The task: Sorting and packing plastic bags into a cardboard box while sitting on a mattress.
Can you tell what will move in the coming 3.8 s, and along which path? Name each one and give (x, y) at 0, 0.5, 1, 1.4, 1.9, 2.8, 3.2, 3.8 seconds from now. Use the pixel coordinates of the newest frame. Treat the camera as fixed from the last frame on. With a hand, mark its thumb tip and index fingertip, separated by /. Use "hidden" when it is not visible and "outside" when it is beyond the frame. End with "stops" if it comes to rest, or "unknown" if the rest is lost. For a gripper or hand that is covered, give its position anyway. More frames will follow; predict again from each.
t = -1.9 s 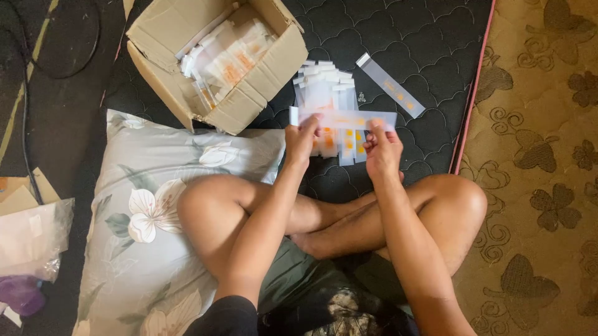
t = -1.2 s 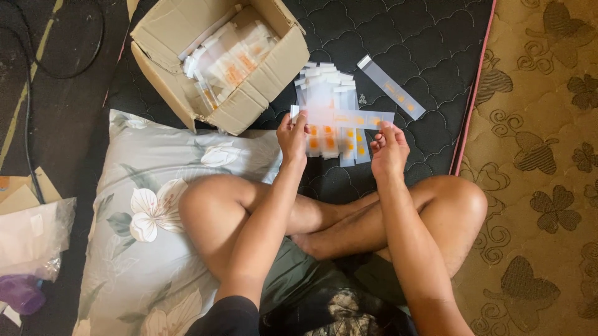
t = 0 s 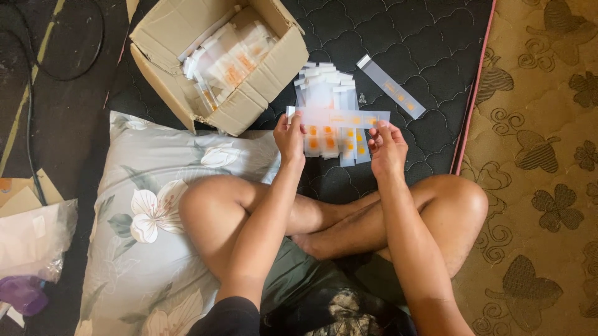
translucent plastic sleeve bag with orange print: (338, 118) (370, 137) (347, 157) (328, 151) (326, 154) (325, 153) (324, 149) (356, 134)
left hand: (298, 115)/(300, 118) (331, 153)/(333, 154) (342, 140)/(341, 139) (315, 115)/(315, 113) (320, 117)/(319, 114) (318, 117)/(316, 113) (311, 115)/(309, 113) (333, 145)/(330, 140)
right hand: (380, 123)/(382, 124) (407, 118)/(406, 120) (354, 131)/(353, 128) (326, 154)/(327, 157) (326, 188)/(322, 189) (327, 188)/(322, 190) (328, 183)/(322, 182) (382, 125)/(356, 125)

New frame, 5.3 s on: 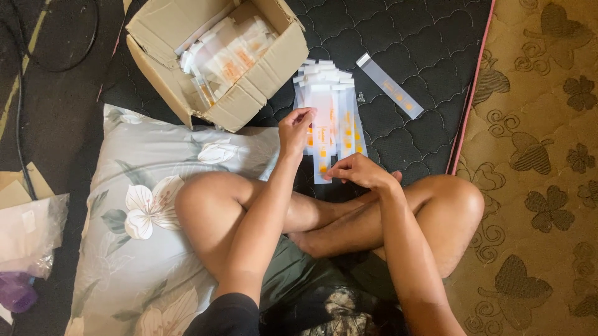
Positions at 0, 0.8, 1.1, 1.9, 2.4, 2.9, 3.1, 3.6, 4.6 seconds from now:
translucent plastic sleeve bag with orange print: (322, 136) (321, 132) (321, 120) hidden hidden hidden hidden hidden hidden
translucent plastic sleeve bag with orange print: (390, 86) (390, 86) (390, 86) (393, 88) (330, 117) hidden hidden hidden hidden
translucent plastic sleeve bag with orange print: hidden hidden hidden hidden hidden hidden hidden (246, 70) (334, 109)
left hand: (315, 113)/(314, 109) (312, 111)/(310, 106) (314, 98)/(312, 95) (332, 108)/(329, 105) (219, 44)/(224, 52) (233, 97)/(234, 84) (240, 90)/(243, 84) (248, 101)/(246, 95) (325, 103)/(322, 107)
right hand: (330, 172)/(326, 177) (329, 166)/(326, 173) (329, 152)/(331, 156) (392, 96)/(396, 84) (357, 114)/(350, 113) (288, 74)/(285, 63) (220, 45)/(214, 38) (248, 62)/(253, 58) (349, 108)/(350, 107)

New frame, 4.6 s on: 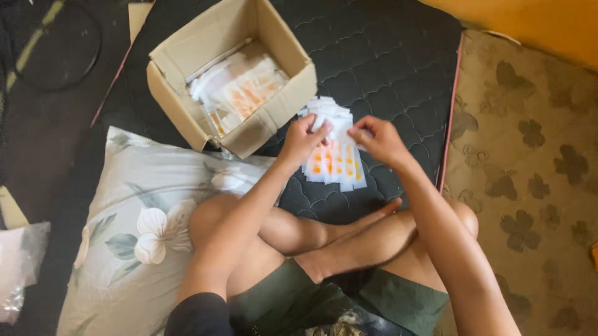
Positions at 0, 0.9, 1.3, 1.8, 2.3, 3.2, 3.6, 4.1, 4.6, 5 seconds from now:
translucent plastic sleeve bag with orange print: (338, 133) (342, 151) (334, 147) (335, 148) (337, 147) (362, 166) (337, 183) (330, 183) stops
left hand: (331, 127)/(327, 131) (308, 148)/(306, 147) (300, 143)/(299, 145) (304, 144)/(303, 148) (303, 144)/(302, 146) (337, 190)/(335, 188) (332, 165)/(333, 164) (319, 151)/(320, 149) stops
right hand: (351, 133)/(351, 132) (376, 152)/(375, 151) (373, 149)/(370, 149) (374, 148)/(369, 149) (374, 149)/(374, 150) (378, 144)/(378, 142) (337, 174)/(339, 162) (334, 213)/(330, 210) (333, 217)/(335, 218) (332, 219)/(333, 218)

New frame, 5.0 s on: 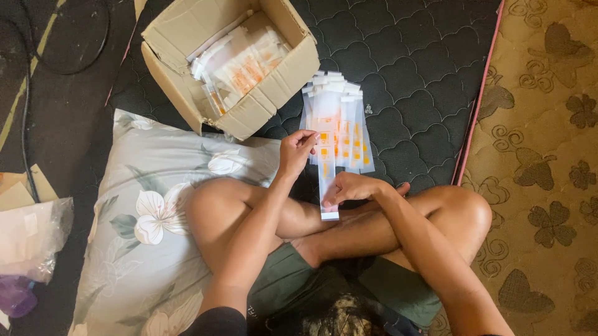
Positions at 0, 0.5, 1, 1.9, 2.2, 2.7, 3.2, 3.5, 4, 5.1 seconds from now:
translucent plastic sleeve bag with orange print: (327, 172) (326, 172) (329, 129) (353, 134) (344, 130) (342, 130) (341, 130) (343, 131) (363, 138) (342, 134)
left hand: (317, 136)/(318, 134) (316, 137)/(317, 134) (293, 124)/(288, 121) (306, 135)/(307, 141) (296, 127)/(299, 128) (295, 126)/(294, 123) (294, 125)/(294, 122) (295, 126)/(294, 123) (321, 165)/(321, 159) (336, 105)/(337, 102)
right hand: (324, 207)/(325, 206) (326, 205)/(324, 204) (353, 140)/(355, 138) (364, 132)/(364, 136) (367, 130)/(370, 133) (366, 133)/(369, 133) (366, 134)/(368, 134) (366, 135)/(369, 134) (379, 125)/(379, 127) (339, 153)/(343, 151)

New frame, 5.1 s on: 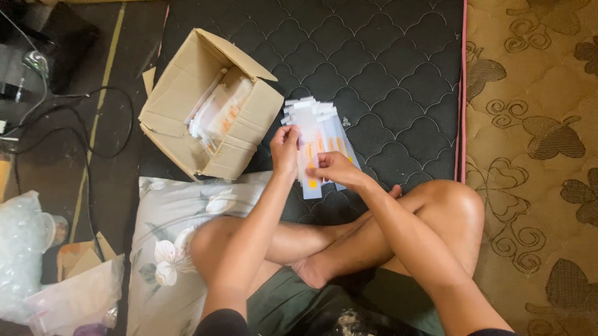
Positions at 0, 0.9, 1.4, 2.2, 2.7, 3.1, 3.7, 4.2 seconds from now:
left hand: (297, 129)/(298, 127) (296, 138)/(297, 137) (288, 134)/(290, 132) (314, 160)/(320, 157) (298, 132)/(298, 135) (293, 130)/(295, 132) (297, 131)/(296, 131) (286, 128)/(286, 127)
right hand: (307, 173)/(311, 170) (311, 191)/(311, 188) (316, 188)/(314, 183) (317, 134)/(314, 134) (312, 137)/(303, 136) (303, 174)/(298, 178) (304, 184)/(301, 188) (318, 179)/(316, 178)

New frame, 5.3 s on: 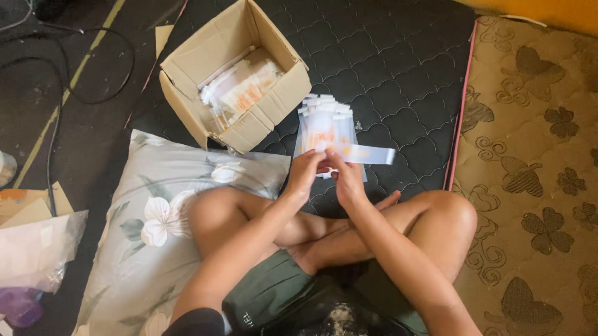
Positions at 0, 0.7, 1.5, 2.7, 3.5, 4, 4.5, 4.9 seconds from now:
translucent plastic sleeve bag with orange print: (349, 153) (343, 156) (339, 154) (344, 152) (329, 178) (316, 171) stops
left hand: (326, 154)/(329, 155) (302, 149)/(305, 150) (297, 147)/(297, 146) (300, 148)/(300, 147) (324, 163)/(323, 163) (307, 146)/(307, 145) stops
right hand: (326, 151)/(328, 152) (372, 157)/(375, 160) (371, 154)/(371, 155) (369, 155)/(372, 157) (332, 167)/(336, 163) (311, 194)/(314, 188) (310, 209)/(309, 203) (313, 209)/(311, 205)

